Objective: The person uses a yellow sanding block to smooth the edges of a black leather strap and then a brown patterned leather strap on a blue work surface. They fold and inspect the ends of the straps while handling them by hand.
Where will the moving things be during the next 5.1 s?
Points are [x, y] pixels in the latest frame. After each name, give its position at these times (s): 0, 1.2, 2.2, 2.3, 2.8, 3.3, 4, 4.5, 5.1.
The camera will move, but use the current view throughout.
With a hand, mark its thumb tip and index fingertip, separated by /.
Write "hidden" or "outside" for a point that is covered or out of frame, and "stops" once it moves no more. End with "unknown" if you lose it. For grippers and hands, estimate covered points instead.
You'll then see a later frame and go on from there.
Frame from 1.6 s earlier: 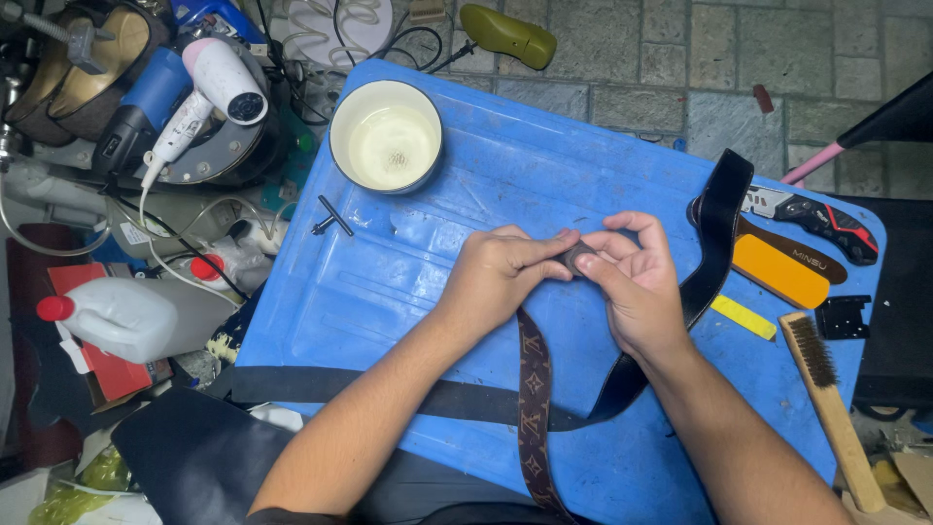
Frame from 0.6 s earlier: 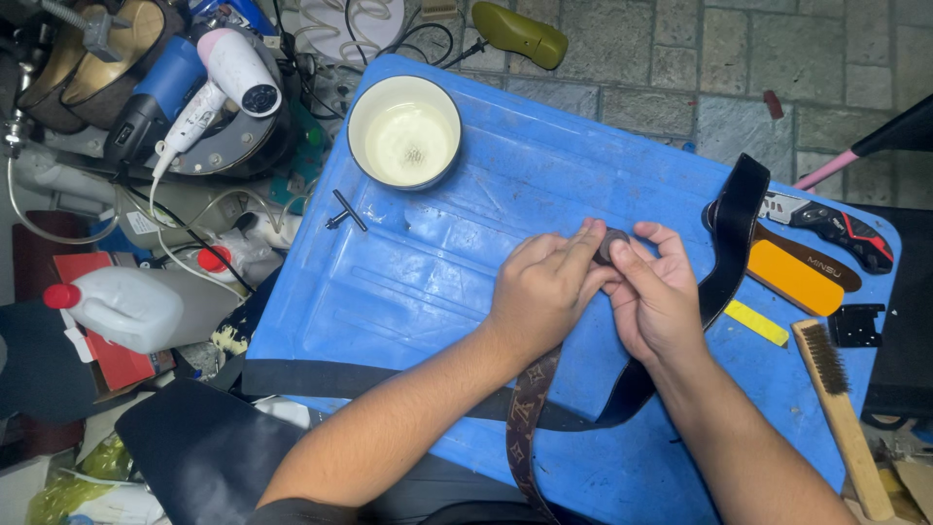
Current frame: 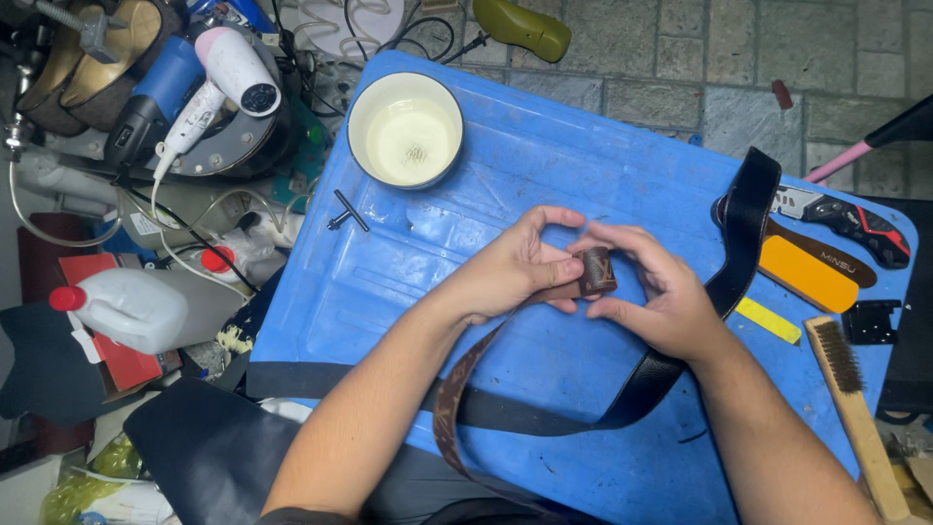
brown patterned leather strap: [592, 273] [575, 282] [586, 290] [585, 291] [570, 267] [587, 273] [589, 279] [588, 282] [571, 259]
left hand: [576, 262]/[577, 224] [573, 286]/[584, 223] [578, 293]/[585, 247] [575, 290]/[578, 260] [594, 289]/[572, 266] [582, 282]/[573, 258] [575, 282]/[579, 262] [567, 265]/[574, 258] [594, 276]/[583, 251]
right hand: [586, 317]/[590, 232] [574, 299]/[573, 257] [578, 305]/[574, 262] [574, 305]/[576, 263] [581, 285]/[587, 242] [584, 294]/[584, 255] [575, 293]/[585, 257] [580, 296]/[587, 260] [577, 278]/[589, 243]

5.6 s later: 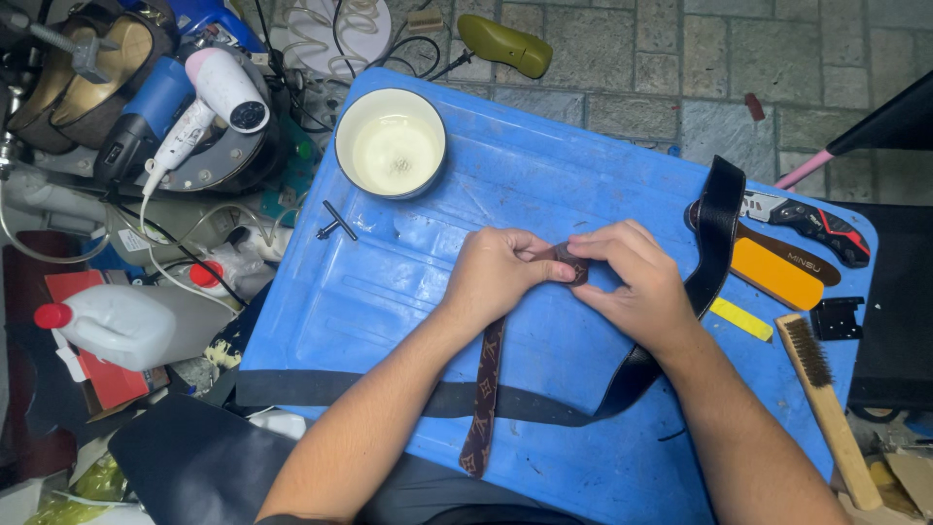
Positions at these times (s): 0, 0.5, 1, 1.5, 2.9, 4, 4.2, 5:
brown patterned leather strap: [569, 262] [569, 262] [573, 265] [570, 268] [563, 260] [555, 259] [568, 254] [584, 243]
left hand: [571, 276]/[555, 259] [568, 272]/[570, 251] [569, 272]/[556, 262] [570, 272]/[566, 268] [573, 279]/[562, 253] [576, 279]/[539, 278] [578, 277]/[571, 243] [575, 264]/[566, 230]
right hand: [572, 284]/[576, 248] [575, 275]/[574, 236] [574, 275]/[570, 245] [567, 293]/[570, 243] [579, 278]/[571, 238] [576, 278]/[565, 241] [571, 278]/[577, 221] [593, 253]/[605, 216]

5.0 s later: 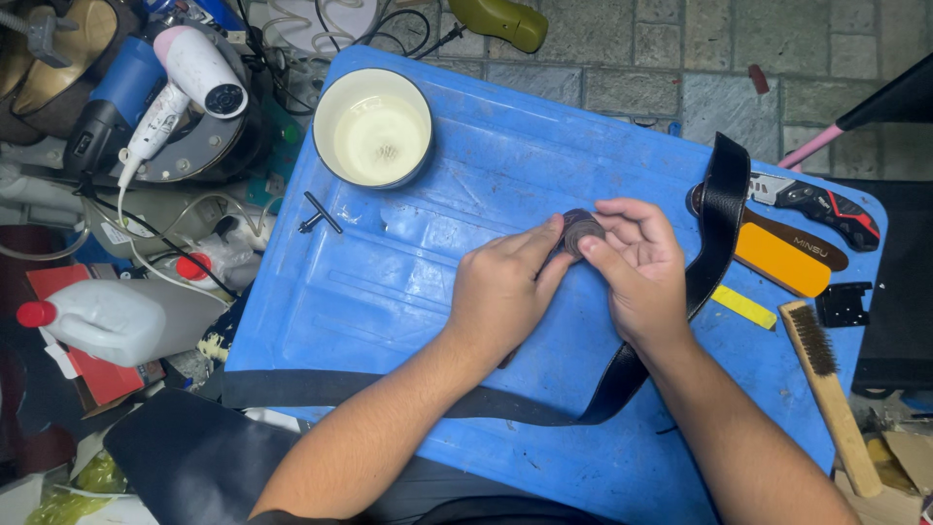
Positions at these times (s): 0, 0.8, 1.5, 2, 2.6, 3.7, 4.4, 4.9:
brown patterned leather strap: [580, 233] [593, 227] [589, 266] [590, 242] [580, 254] [572, 254] [603, 240] [592, 251]
left hand: [570, 256]/[560, 220] [582, 266]/[564, 216] [580, 284]/[576, 241] [592, 275]/[571, 224] [570, 280]/[573, 228] [558, 264]/[570, 222] [585, 267]/[584, 216] [577, 270]/[588, 220]
right hand: [589, 244]/[601, 204] [609, 233]/[617, 229] [595, 271]/[578, 230] [603, 244]/[597, 220] [592, 259]/[613, 188] [594, 254]/[581, 229] [620, 244]/[627, 234] [603, 253]/[596, 226]

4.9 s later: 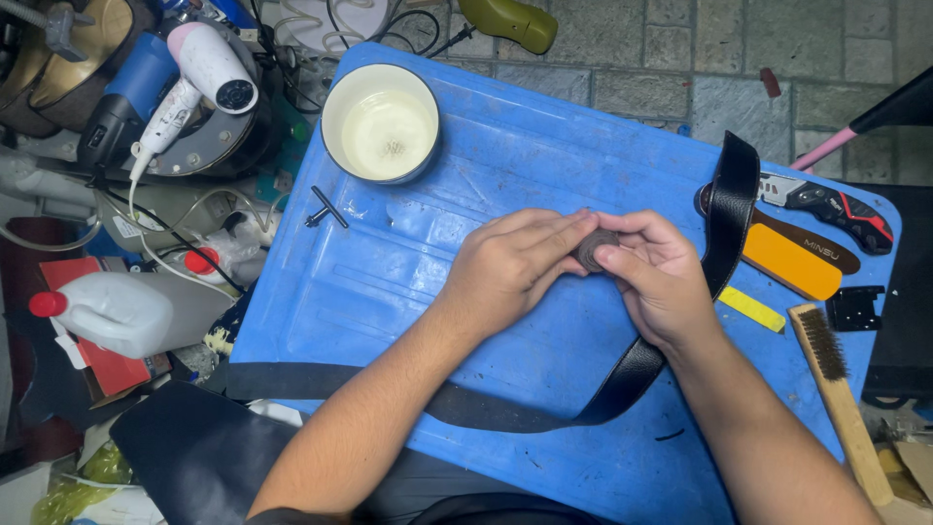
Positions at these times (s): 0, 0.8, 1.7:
left hand: [581, 268]/[593, 218] [597, 272]/[600, 218] [569, 249]/[591, 216]
right hand: [607, 252]/[601, 225] [621, 239]/[623, 241] [616, 239]/[607, 227]

